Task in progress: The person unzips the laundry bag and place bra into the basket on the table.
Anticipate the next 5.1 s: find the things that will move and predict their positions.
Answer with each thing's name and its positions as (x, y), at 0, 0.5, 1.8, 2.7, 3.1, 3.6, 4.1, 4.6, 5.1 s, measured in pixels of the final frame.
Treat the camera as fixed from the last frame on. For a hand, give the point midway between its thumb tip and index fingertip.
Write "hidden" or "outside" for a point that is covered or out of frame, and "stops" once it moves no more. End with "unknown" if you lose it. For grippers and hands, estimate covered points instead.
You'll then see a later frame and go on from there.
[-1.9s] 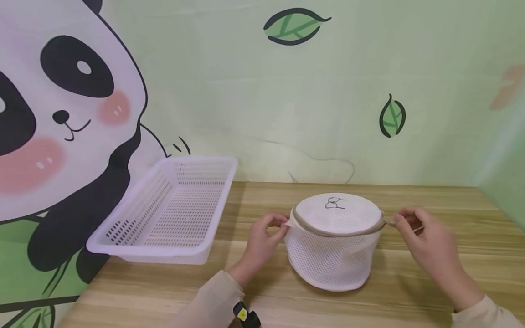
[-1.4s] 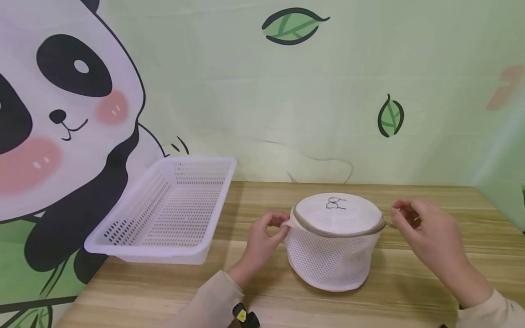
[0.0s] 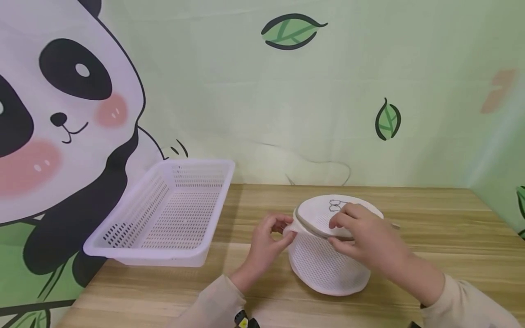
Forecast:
right hand: (324, 229) (321, 232) (351, 196) (402, 189) (413, 194) (422, 198) (428, 208) (432, 226) (428, 238)

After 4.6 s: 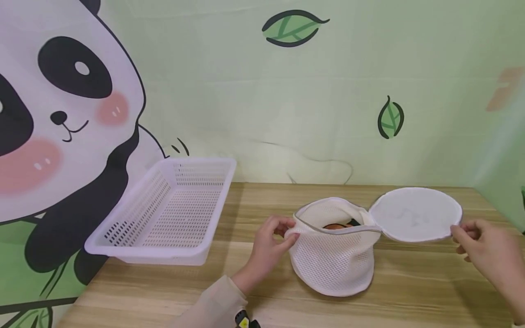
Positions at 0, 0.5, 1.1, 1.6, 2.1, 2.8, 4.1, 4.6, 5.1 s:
left hand: (291, 225) (293, 227) (294, 230) (295, 229) (295, 229) (294, 229) (296, 230) (298, 233) (299, 234)
right hand: (436, 225) (432, 237) (425, 246) (424, 244) (430, 237) (414, 224) (366, 228) stops

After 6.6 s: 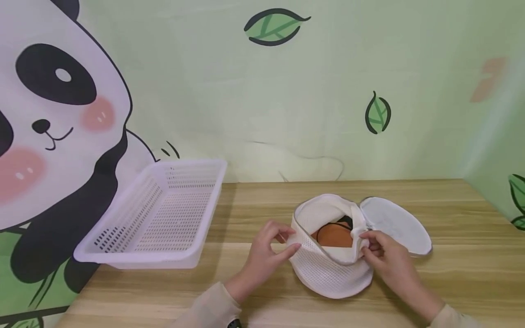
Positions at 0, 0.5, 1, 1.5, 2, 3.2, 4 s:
left hand: (292, 233) (302, 215) (337, 213) (335, 224) (325, 227) (321, 232) (313, 230)

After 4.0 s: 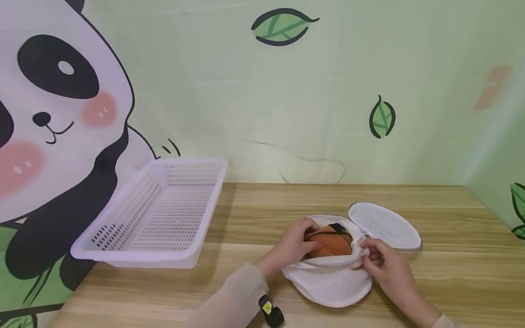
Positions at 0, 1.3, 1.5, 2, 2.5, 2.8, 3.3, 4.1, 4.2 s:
orange bra with black straps: (330, 242) (324, 233) (323, 231) (322, 224) (323, 218) (322, 217) (317, 215) (294, 191) (288, 185)
left hand: (313, 233) (301, 220) (301, 218) (297, 211) (297, 208) (295, 206) (294, 201) (273, 178) (266, 173)

